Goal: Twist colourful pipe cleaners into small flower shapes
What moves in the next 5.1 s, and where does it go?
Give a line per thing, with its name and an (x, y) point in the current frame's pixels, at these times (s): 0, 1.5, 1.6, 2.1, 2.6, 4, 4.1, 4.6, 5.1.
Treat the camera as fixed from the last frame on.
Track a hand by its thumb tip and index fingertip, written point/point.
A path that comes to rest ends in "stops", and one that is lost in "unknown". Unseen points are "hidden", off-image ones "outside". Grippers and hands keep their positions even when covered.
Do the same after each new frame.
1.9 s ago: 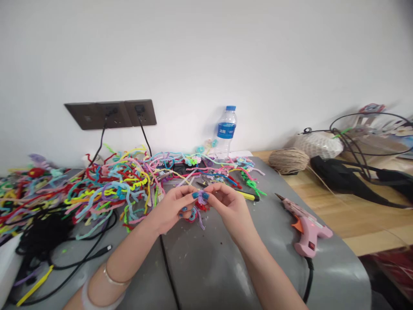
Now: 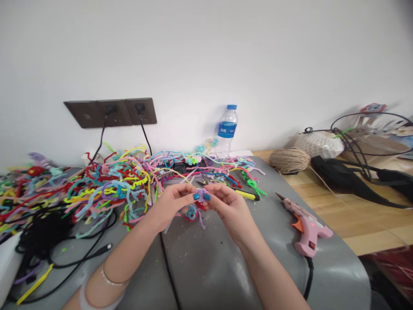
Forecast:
blue pipe cleaner flower: (191, 212) (191, 212) (191, 212) (191, 212) (191, 212) (191, 212) (191, 212) (191, 212) (196, 199)
left hand: (201, 195)/(195, 197) (200, 197)/(196, 198) (199, 197)/(197, 197) (196, 193)/(194, 195) (201, 195)/(197, 197) (191, 195)/(193, 199) (191, 195)/(194, 199) (189, 209)/(190, 210) (199, 196)/(198, 194)
right hand: (204, 194)/(204, 191) (206, 191)/(204, 195) (207, 190)/(204, 196) (203, 192)/(205, 195) (202, 194)/(202, 196) (197, 200)/(196, 198) (197, 199)/(197, 198) (202, 199)/(202, 199) (200, 197)/(202, 199)

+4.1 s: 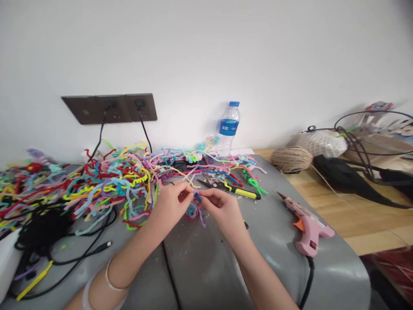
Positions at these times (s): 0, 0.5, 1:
blue pipe cleaner flower: (191, 210) (191, 211) (197, 198)
left hand: (192, 194)/(194, 197) (189, 207)/(190, 208) (199, 195)/(199, 192)

